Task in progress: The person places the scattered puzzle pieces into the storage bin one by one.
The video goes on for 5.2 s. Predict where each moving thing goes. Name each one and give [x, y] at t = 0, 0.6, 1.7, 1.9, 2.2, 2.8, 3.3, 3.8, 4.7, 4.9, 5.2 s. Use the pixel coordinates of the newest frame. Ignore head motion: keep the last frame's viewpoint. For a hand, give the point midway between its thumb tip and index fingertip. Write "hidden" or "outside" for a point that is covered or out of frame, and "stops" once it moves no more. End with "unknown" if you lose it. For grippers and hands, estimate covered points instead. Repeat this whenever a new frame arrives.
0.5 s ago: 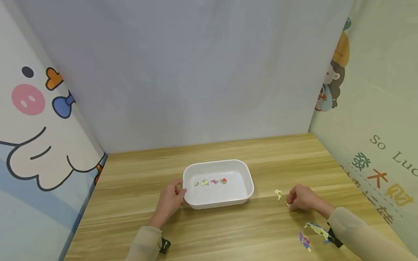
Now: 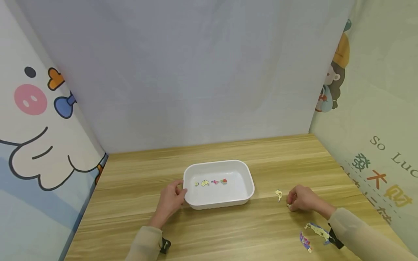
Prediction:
small green puzzle piece: [289, 206] [278, 193] [239, 174] [237, 175] [234, 175] [231, 180] stops
right hand: [283, 202] [273, 192] [235, 172] [233, 172] [230, 172] [229, 175] [227, 176] [229, 175] [263, 166] [274, 175] [280, 187]

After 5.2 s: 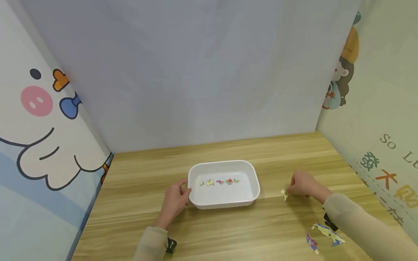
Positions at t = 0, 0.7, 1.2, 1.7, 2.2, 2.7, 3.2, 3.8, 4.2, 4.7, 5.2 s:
small yellow puzzle piece: [285, 194] [284, 193] [283, 193] [276, 177] [251, 168] [244, 169] [243, 176] [240, 175] hidden hidden hidden
right hand: [284, 187] [280, 192] [279, 191] [269, 175] [246, 165] [239, 165] [237, 172] stops

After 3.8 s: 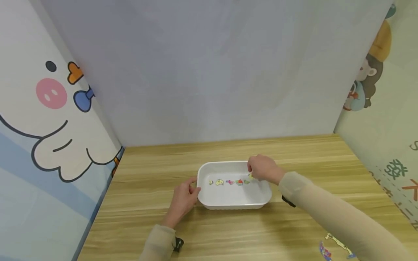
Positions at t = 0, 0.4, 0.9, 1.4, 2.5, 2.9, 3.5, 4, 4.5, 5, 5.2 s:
small yellow puzzle piece: [251, 176] hidden hidden hidden [257, 185] stops
right hand: [247, 171] [248, 171] [248, 171] [246, 173] [266, 169] [290, 182] [312, 213] [314, 237] [317, 239] stops

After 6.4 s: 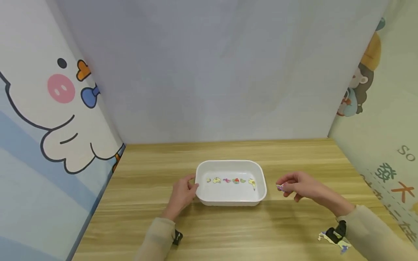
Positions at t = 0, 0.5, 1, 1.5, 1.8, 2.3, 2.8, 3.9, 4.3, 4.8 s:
purple and pink puzzle piece: [281, 188] [258, 177] [235, 177] [220, 177] [216, 180] [212, 189] [212, 191] [212, 195] stops
right hand: [272, 183] [252, 174] [231, 173] [218, 175] [214, 178] [210, 186] [211, 186] [212, 185] [215, 181] [231, 177]

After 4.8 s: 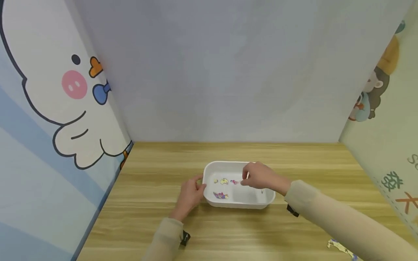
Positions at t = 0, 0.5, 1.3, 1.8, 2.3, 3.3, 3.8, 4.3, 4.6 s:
long yellow and blue puzzle piece: [342, 248] [342, 248] [342, 248] [342, 246] [341, 246] [340, 245] [341, 244] [333, 236] [323, 224]
right hand: [239, 179] [271, 186] [319, 231] [333, 240] [333, 239] [331, 237] [329, 233] [321, 224] [311, 213]

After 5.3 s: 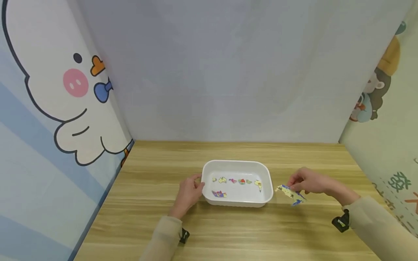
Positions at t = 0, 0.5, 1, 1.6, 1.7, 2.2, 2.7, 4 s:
long yellow and blue puzzle piece: [291, 194] [271, 182] [259, 182] [248, 185] [247, 187] [246, 191] [243, 192] [242, 195]
right hand: [282, 186] [263, 175] [251, 174] [241, 178] [240, 179] [239, 182] [238, 184] [236, 187]

